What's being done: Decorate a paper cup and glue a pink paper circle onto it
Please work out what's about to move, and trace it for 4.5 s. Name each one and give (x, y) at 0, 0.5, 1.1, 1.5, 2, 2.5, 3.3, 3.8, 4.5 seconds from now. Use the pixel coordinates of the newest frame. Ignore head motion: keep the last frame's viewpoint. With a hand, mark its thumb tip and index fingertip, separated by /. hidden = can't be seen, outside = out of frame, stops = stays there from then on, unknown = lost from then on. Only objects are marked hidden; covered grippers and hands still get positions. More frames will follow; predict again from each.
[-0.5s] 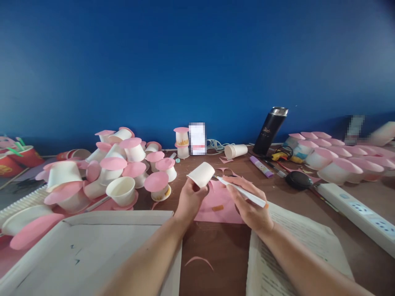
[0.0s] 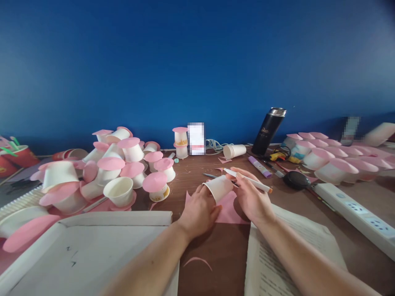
white paper cup: (218, 187) (217, 183) (212, 175) (210, 174) (210, 175) stops
white marker with orange end: (248, 180) (250, 181) (243, 193) (241, 194) stops
left hand: (222, 206)/(222, 190) (217, 191)/(221, 194) (208, 183)/(215, 182) (208, 183)/(210, 184) stops
right hand: (239, 174)/(234, 168) (241, 175)/(235, 169) (229, 189)/(224, 180) (228, 190)/(222, 180) (226, 189)/(222, 183) stops

